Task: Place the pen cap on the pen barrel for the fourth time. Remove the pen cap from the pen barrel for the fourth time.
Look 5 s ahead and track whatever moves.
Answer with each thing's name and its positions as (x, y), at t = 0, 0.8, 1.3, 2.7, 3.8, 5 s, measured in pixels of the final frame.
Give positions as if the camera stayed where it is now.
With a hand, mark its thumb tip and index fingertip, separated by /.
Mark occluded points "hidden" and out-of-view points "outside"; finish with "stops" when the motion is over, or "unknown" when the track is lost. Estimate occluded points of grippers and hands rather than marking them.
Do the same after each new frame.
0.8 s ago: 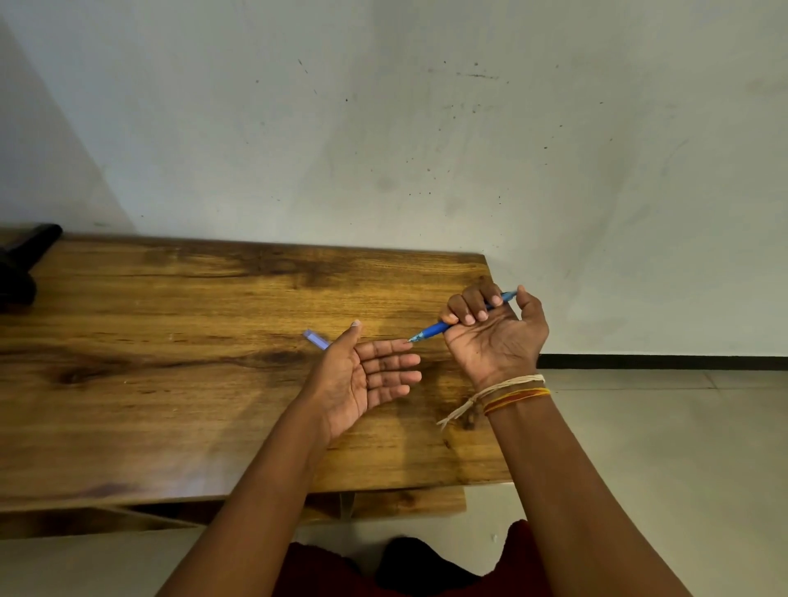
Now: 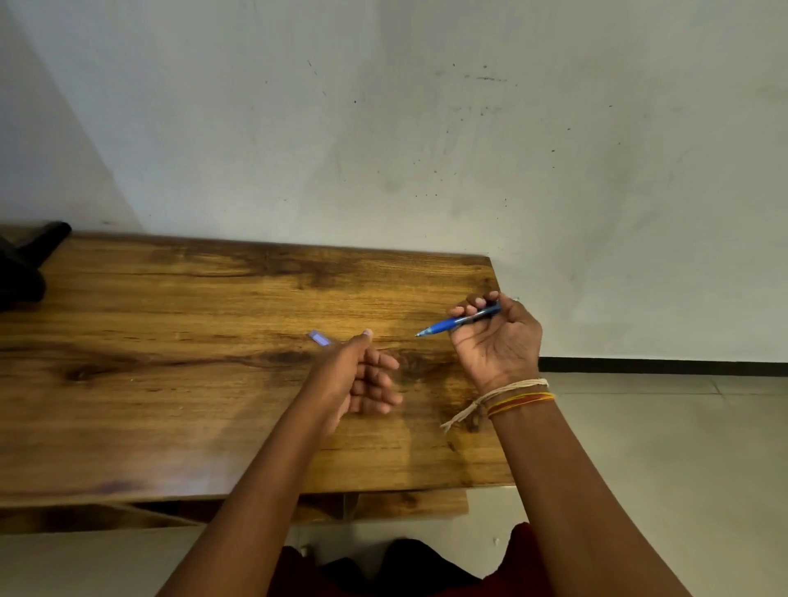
blue pen: (468, 319) (418, 314) (398, 328) stops
small translucent purple-blue cap-like case: (327, 345) (335, 350) (333, 342) (352, 318) (349, 317) (367, 312)
left hand: (368, 332)/(395, 369) (335, 329)/(325, 340) (335, 341)/(324, 335) (360, 314)/(367, 311) (354, 313)/(348, 299) (347, 311)/(355, 311)
right hand: (497, 294)/(493, 297) (419, 320)/(426, 311) (411, 322)/(425, 328) (395, 310)/(392, 297) (376, 316)/(381, 305) (395, 310)/(394, 303)

